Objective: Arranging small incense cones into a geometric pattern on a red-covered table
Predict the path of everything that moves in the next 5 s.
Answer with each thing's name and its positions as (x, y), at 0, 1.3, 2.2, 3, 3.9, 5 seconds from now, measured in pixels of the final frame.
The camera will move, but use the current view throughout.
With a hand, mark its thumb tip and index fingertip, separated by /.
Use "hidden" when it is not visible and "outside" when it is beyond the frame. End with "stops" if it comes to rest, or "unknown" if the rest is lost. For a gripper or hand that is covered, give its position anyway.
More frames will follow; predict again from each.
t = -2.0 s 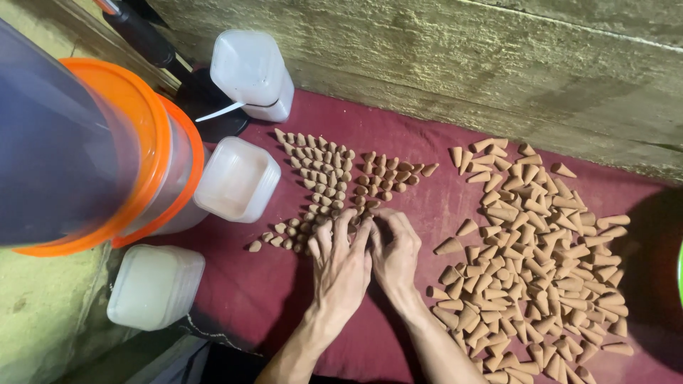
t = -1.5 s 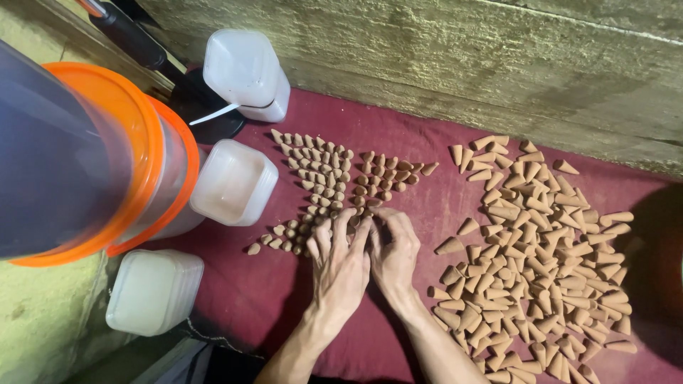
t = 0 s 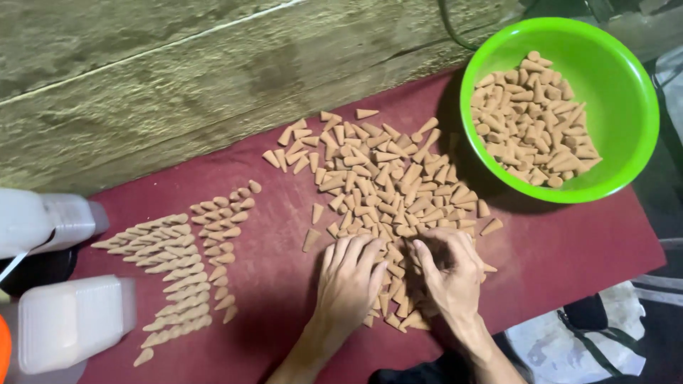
left hand: (386, 262)/(383, 242) (413, 244)/(419, 232) (231, 311)/(214, 291) (239, 308)/(223, 281) (383, 264)/(377, 248) (409, 225)/(399, 212)
right hand: (418, 241)/(426, 236) (417, 245)/(422, 240) (221, 288)/(219, 279) (217, 279)/(215, 270) (404, 248)/(410, 240) (416, 230)/(413, 223)

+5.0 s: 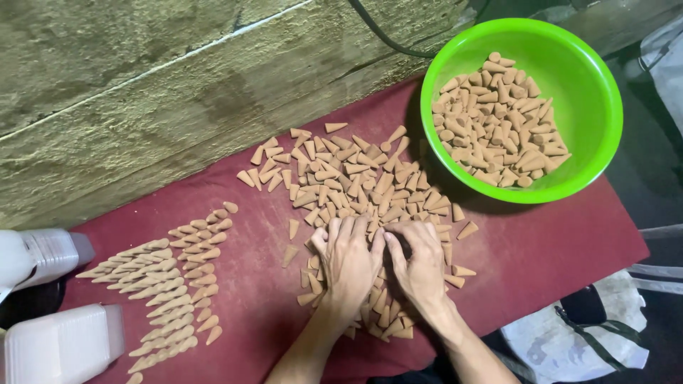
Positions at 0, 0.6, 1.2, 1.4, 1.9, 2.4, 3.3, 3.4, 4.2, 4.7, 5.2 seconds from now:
tan incense cone: hidden (379, 242) (234, 301) (209, 303) hidden hidden (208, 296) stops
left hand: (382, 230)/(370, 219) (372, 255)/(373, 242) (246, 325)/(226, 305) (236, 341)/(205, 313) (235, 351)/(204, 312) (238, 349)/(208, 311) (345, 274)/(339, 259) (365, 271)/(358, 255) (400, 251)/(394, 242) (390, 258)/(394, 250) (308, 296)/(305, 286)
right hand: (387, 236)/(384, 229) (383, 250)/(383, 228) (228, 314)/(229, 303) (206, 312)/(205, 306) (203, 307)/(203, 299) (204, 309)/(204, 298) (375, 262)/(378, 255) (392, 262)/(395, 255) (404, 256)/(405, 245) (395, 262)/(397, 250) (314, 299)/(315, 287)

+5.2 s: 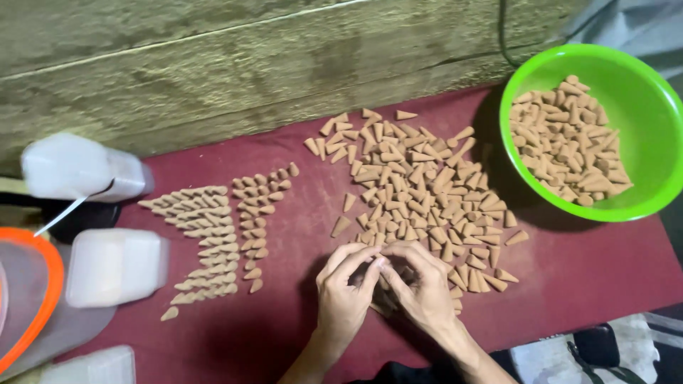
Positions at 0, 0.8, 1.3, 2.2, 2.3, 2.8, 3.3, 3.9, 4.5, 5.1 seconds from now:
tan incense cone: (506, 276) (506, 276) (506, 276) (506, 276) (506, 276) (506, 276) (506, 276) (506, 276) (504, 275) (419, 268)
tan incense cone: (378, 257) (264, 261) stops
left hand: (380, 257)/(379, 247) (262, 282)/(253, 267) (265, 291)/(259, 267) (302, 270)/(307, 255) (333, 265)/(334, 251) (447, 251)/(448, 240) (470, 248)/(480, 236) (457, 241)/(467, 230) (472, 252)/(481, 239) (411, 278)/(413, 265)
right hand: (381, 263)/(382, 253) (254, 272)/(262, 260) (256, 265)/(263, 255) (324, 264)/(330, 253) (358, 261)/(362, 253) (470, 254)/(479, 248) (500, 255)/(506, 250) (507, 283)/(514, 269) (511, 280)/(513, 271) (417, 278)/(422, 262)

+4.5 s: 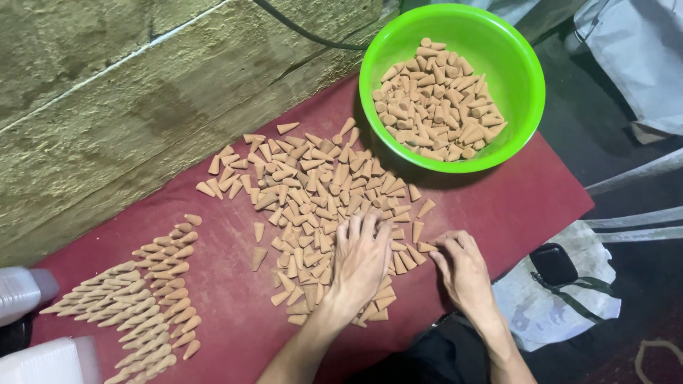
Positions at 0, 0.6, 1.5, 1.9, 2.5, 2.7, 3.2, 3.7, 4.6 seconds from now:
tan incense cone: (427, 247) (333, 277) hidden hidden hidden hidden hidden hidden (202, 317)
tan incense cone: (192, 350) (192, 350) (192, 350) (181, 352) (166, 347) (164, 350) (159, 359) (177, 359) (177, 359)
left hand: (384, 240)/(390, 224) (305, 299)/(302, 286) (216, 369)/(181, 355) (182, 359)/(164, 362) (161, 352)/(153, 352) (157, 354)/(152, 351) (159, 353)/(143, 356) (184, 362)/(154, 367) (194, 366)/(160, 363)
right hand: (431, 251)/(431, 242) (332, 288)/(333, 270) (182, 349)/(183, 338) (186, 343)/(183, 333) (191, 340)/(186, 330) (186, 342)/(185, 332) (190, 340)/(188, 329) (190, 341)/(182, 329) (200, 341)/(183, 333)

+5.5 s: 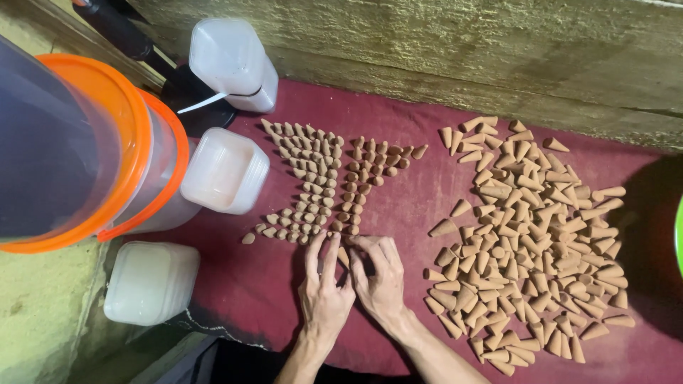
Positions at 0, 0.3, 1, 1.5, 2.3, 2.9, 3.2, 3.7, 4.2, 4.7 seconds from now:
left hand: (349, 260)/(338, 236) (345, 261)/(338, 236) (350, 261)/(334, 244) (350, 261)/(322, 237) (355, 258)/(324, 228) (354, 262)/(327, 230) (353, 266)/(325, 236) (355, 263)/(327, 236) (350, 273)/(334, 258) (340, 269)/(339, 261)
right hand: (353, 251)/(354, 239) (354, 251)/(354, 238) (355, 251)/(355, 238) (353, 248)/(366, 238) (353, 248)/(364, 239) (352, 248)/(361, 241) (353, 246)/(360, 240) (354, 246)/(362, 240) (360, 247)/(365, 241) (345, 265)/(349, 257)

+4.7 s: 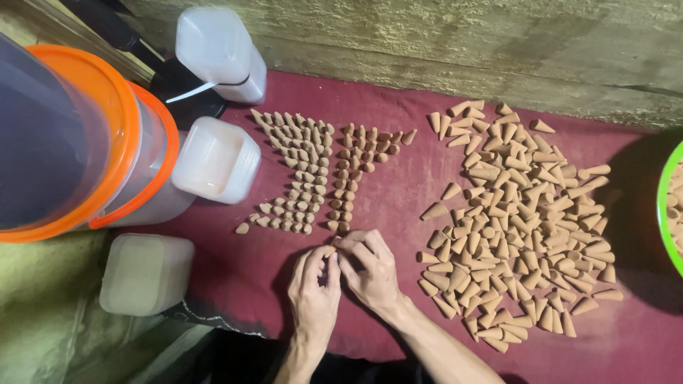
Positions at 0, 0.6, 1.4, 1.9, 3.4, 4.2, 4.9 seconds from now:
left hand: (331, 256)/(329, 248) (328, 246)/(325, 238) (325, 245)/(323, 236) (326, 246)/(321, 234) (338, 260)/(333, 257) (484, 284)/(490, 262) (507, 290)/(533, 281)
right hand: (336, 251)/(339, 244) (334, 249)/(335, 240) (333, 250)/(332, 248) (337, 250)/(335, 246) (351, 253)/(352, 245) (518, 288)/(524, 287) (549, 316)/(566, 307)

